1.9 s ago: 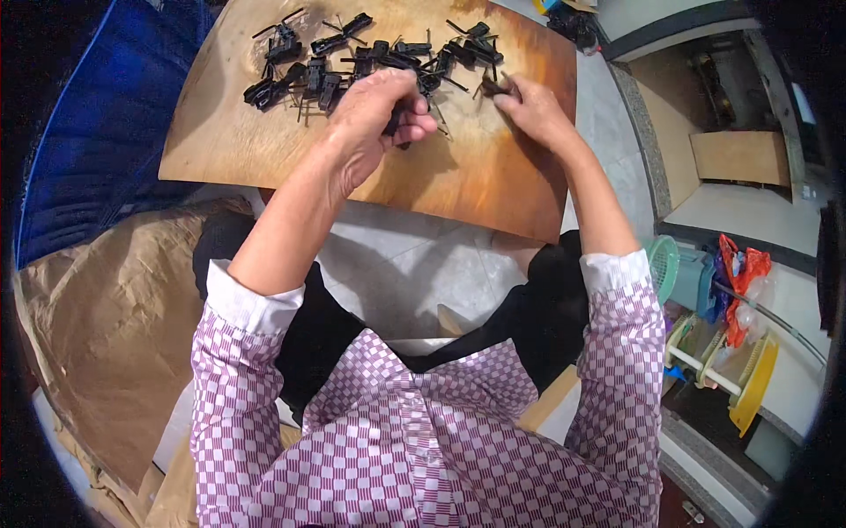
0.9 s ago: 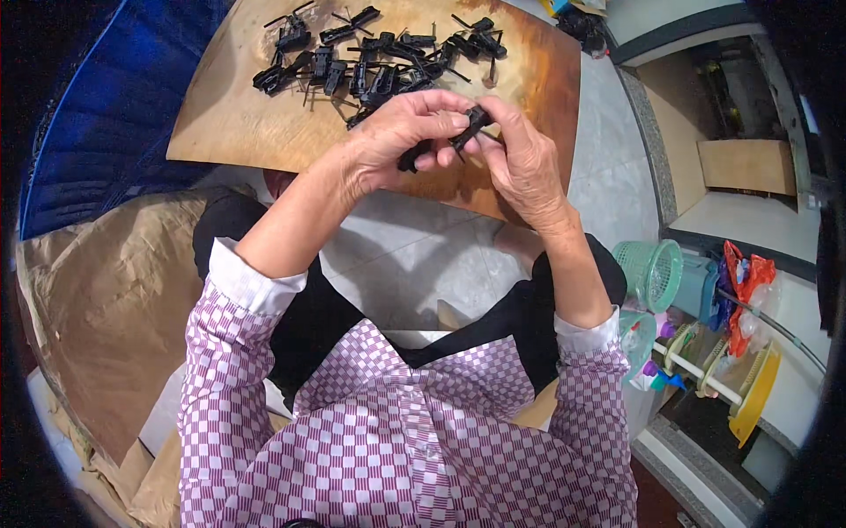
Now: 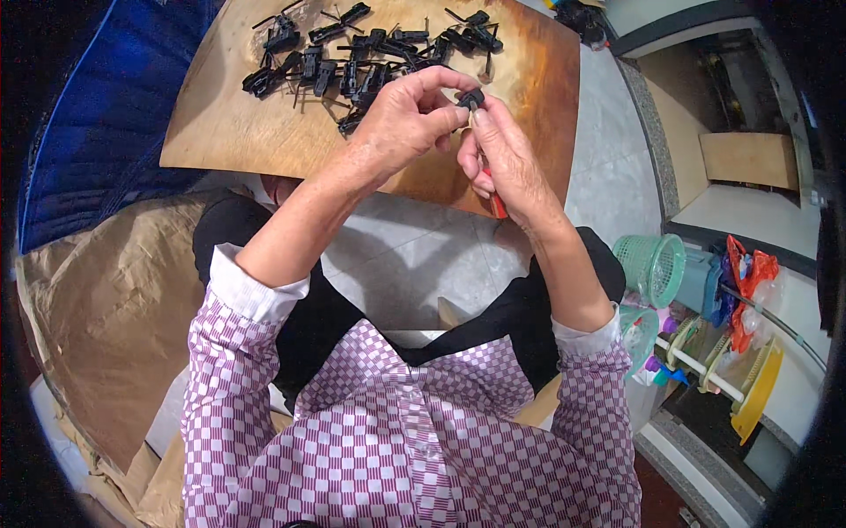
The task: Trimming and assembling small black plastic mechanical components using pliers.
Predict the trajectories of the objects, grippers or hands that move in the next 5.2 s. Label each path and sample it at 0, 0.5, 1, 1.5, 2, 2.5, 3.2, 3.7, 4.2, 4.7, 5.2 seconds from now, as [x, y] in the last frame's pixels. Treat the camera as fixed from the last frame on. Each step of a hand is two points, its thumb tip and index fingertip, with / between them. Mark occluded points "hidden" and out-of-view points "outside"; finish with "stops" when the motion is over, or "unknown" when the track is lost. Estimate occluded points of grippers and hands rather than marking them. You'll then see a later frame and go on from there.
red-handled trimming knife: [494, 198] [484, 196] [502, 183] [509, 173] [505, 178] [503, 188] hidden hidden hidden hidden [492, 200]
black plastic clip: hidden hidden [401, 130] [418, 151] hidden hidden hidden hidden hidden hidden hidden
black plastic clip: [469, 99] [463, 100] [440, 73] [470, 113] [464, 123] [463, 126] [454, 114] [453, 110] [164, 121] hidden hidden
left hand: [471, 115]/[479, 93] [458, 107]/[471, 83] [441, 82]/[448, 59] [468, 110]/[477, 88] [474, 143]/[485, 101] [473, 144]/[484, 108] [465, 136]/[462, 114] [456, 127]/[456, 101] [172, 115]/[150, 104] unknown
right hand: [482, 111]/[462, 101] [468, 108]/[454, 103] [479, 107]/[470, 101] [489, 109]/[481, 105] [474, 122]/[476, 125] [469, 122]/[473, 131] [477, 128]/[461, 135] [456, 123]/[449, 129] [504, 58]/[527, 49] [482, 61]/[480, 67] [455, 140]/[461, 138]

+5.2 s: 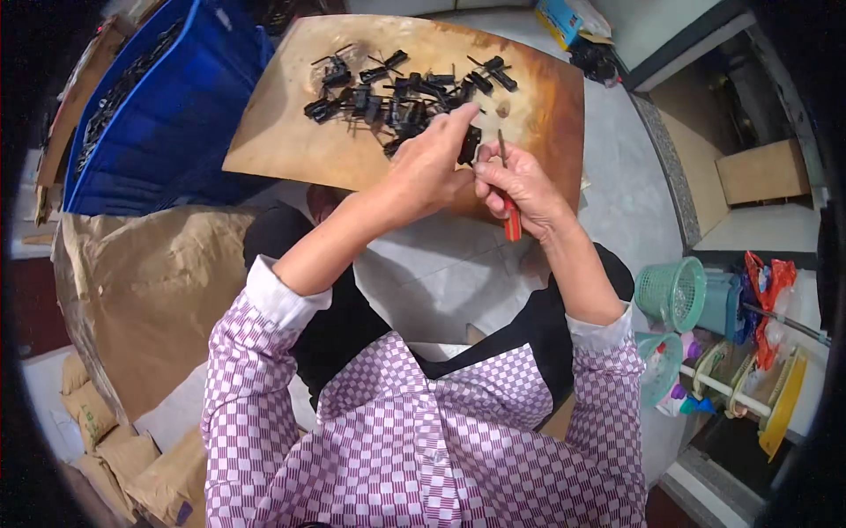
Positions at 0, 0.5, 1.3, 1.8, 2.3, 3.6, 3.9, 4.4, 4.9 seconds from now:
red-handled trimming knife: [510, 211] [513, 215] [488, 146] hidden hidden [526, 205] [516, 205] [501, 215] [501, 217]
black plastic clip: [469, 144] [466, 152] [468, 140] [470, 150] [469, 125] [496, 152] [487, 146] [482, 135] [487, 135]
left hand: [460, 168]/[468, 108] [465, 175]/[475, 131] [482, 154]/[482, 136] [478, 162]/[475, 144] [478, 135]/[476, 116] [493, 162]/[507, 145] [489, 158]/[497, 133] [479, 146]/[488, 124] [482, 148]/[493, 124]
right hand: [478, 161]/[483, 160] [487, 161]/[485, 166] [492, 147]/[481, 158] [481, 157]/[479, 166] [489, 135]/[482, 138] [499, 154]/[489, 143] [494, 144]/[487, 147] [488, 146]/[474, 145] [492, 148]/[478, 154]

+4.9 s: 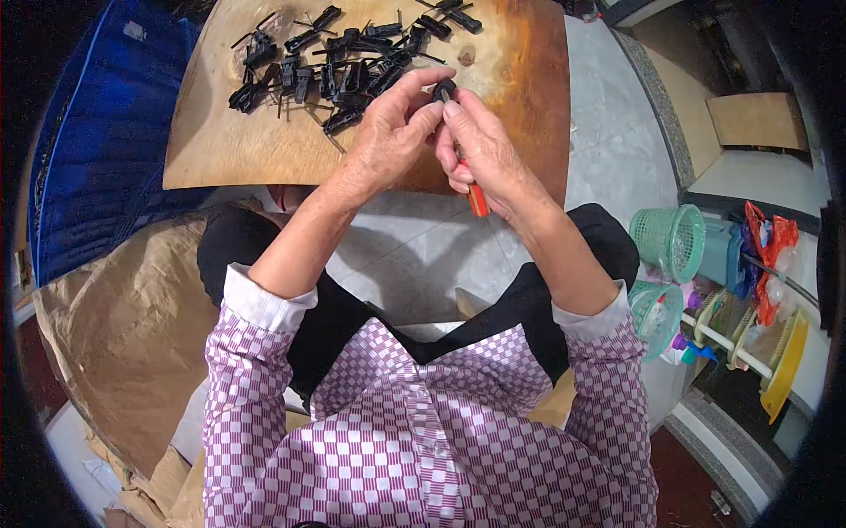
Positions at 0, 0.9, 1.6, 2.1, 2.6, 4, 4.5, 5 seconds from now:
red-handled trimming knife: [473, 189] hidden hidden hidden hidden [476, 195] [494, 160] [495, 168]
black plastic clip: [444, 90] [381, 116] [377, 136] [374, 150] [377, 156] hidden [388, 128] [397, 138]
black plastic clip: [464, 21] [468, 22] [459, 86] [433, 111] [424, 117] [424, 103] [419, 80] [445, 118]
left hand: [440, 107]/[451, 75] [397, 63]/[406, 31] [413, 80]/[421, 96] [404, 97]/[434, 108] [416, 112]/[430, 102] [422, 112]/[433, 87] [414, 83]/[417, 59] [443, 121]/[452, 90]
right hand: [452, 106]/[437, 114] [476, 35]/[490, 17] [483, 100]/[481, 75] [459, 127]/[450, 101] [451, 129]/[450, 92] [435, 107]/[426, 104] [464, 96]/[455, 87] [460, 108]/[457, 108]

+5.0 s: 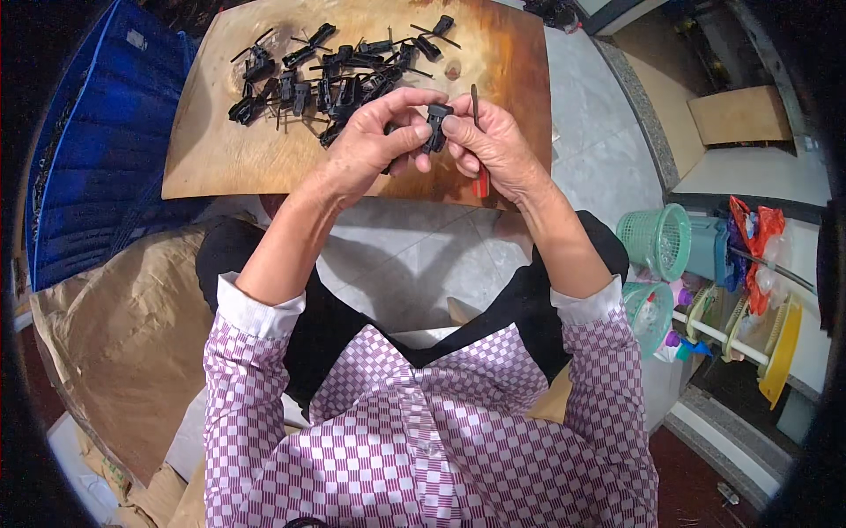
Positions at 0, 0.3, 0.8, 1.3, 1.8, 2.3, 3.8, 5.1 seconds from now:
red-handled trimming knife: [481, 174] [475, 184] hidden hidden hidden [499, 149] [476, 174] [469, 192]
black plastic clip: [435, 127] [427, 129] [412, 120] [404, 109] [39, 305] hidden hidden hidden
black plastic clip: hidden hidden hidden hidden [387, 122] [387, 122] [405, 85] [429, 100]
left hand: [432, 131]/[440, 102] [436, 146]/[441, 112] [427, 138]/[422, 112] [413, 124]/[408, 98] [61, 287]/[37, 281] [92, 241]/[82, 212] [414, 103]/[411, 71] [425, 113]/[428, 94]
right hand: [447, 119]/[444, 120] [435, 124]/[436, 130] [431, 129]/[424, 145] [418, 120]/[414, 131] [442, 130]/[426, 129] [479, 83]/[467, 88] [442, 116]/[446, 128] [442, 107]/[425, 104]

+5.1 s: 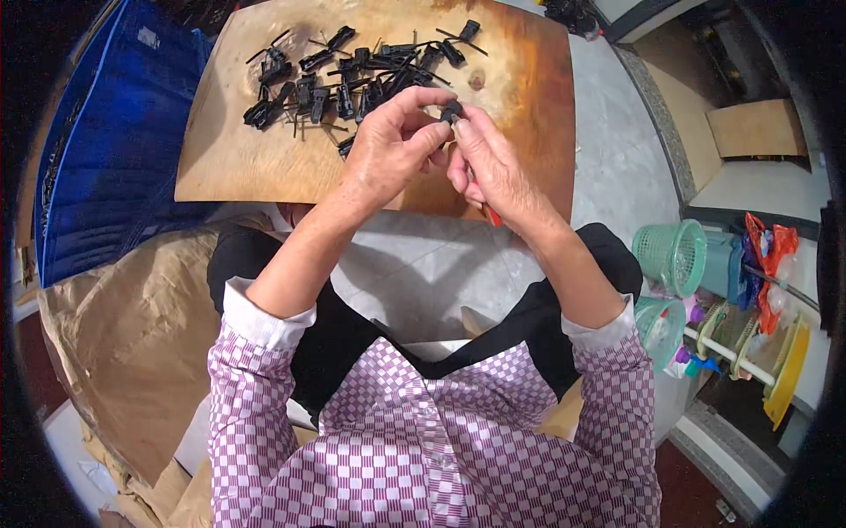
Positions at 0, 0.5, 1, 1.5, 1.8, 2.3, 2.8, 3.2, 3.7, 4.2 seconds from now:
red-handled trimming knife: [489, 209] [485, 210] [483, 205] [496, 182] [497, 186] [496, 209] hidden hidden hidden hidden
black plastic clip: [451, 112] [451, 111] [440, 111] [421, 103] [448, 129] [443, 141] [433, 133] [425, 111] [278, 101] [301, 110]
black plastic clip: [348, 145] [348, 145] [348, 145] [348, 145] [348, 145] [348, 145] [348, 145] [348, 145] [348, 145] [373, 150]
left hand: [446, 125]/[449, 105] [447, 127]/[452, 106] [434, 119]/[443, 93] [414, 102]/[422, 82] [437, 125]/[451, 102] [454, 156]/[457, 128] [445, 148]/[441, 126] [430, 121]/[422, 99] [263, 61]/[282, 66] [305, 75]/[314, 80]
right hand: [464, 120]/[446, 115] [457, 124]/[444, 116] [452, 121]/[437, 124] [468, 121]/[457, 114] [468, 119]/[458, 117] [457, 133]/[452, 147] [452, 143]/[446, 155] [441, 122]/[433, 129] [391, 159]/[383, 129] [398, 150]/[394, 131]

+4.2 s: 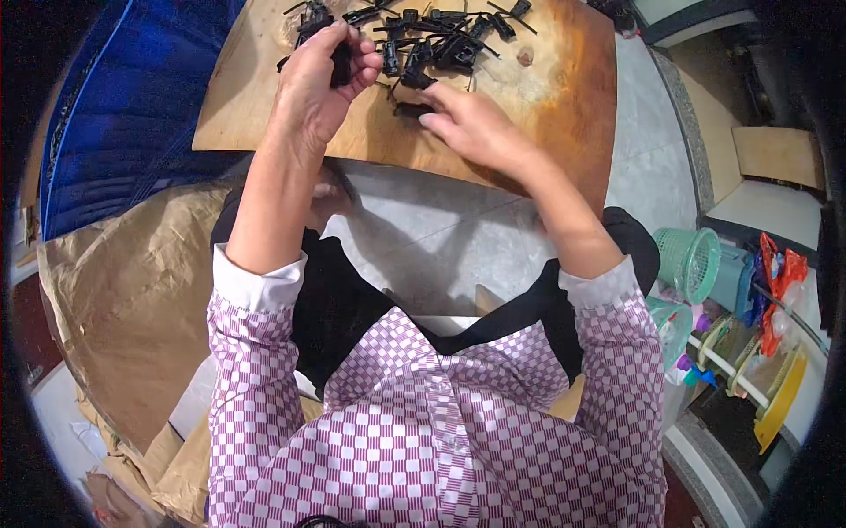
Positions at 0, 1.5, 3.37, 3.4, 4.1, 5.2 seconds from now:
red-handled trimming knife: hidden hidden [531, 162] [530, 162] [528, 171] [513, 187]
black plastic clip: [340, 63] [442, 141] [440, 131] [439, 131] hidden hidden
black plastic clip: [414, 110] [496, 81] [500, 93] [499, 94] [500, 94] [515, 79]
left hand: [346, 29]/[356, 35] [500, 109]/[498, 75] [480, 84]/[497, 70] [482, 85]/[499, 70] [495, 100]/[508, 78] [496, 96]/[504, 75]
right hand: [433, 117]/[431, 97] [521, 107]/[515, 92] [512, 86]/[500, 83] [511, 87]/[498, 84] [508, 89]/[495, 87] [507, 98]/[488, 91]

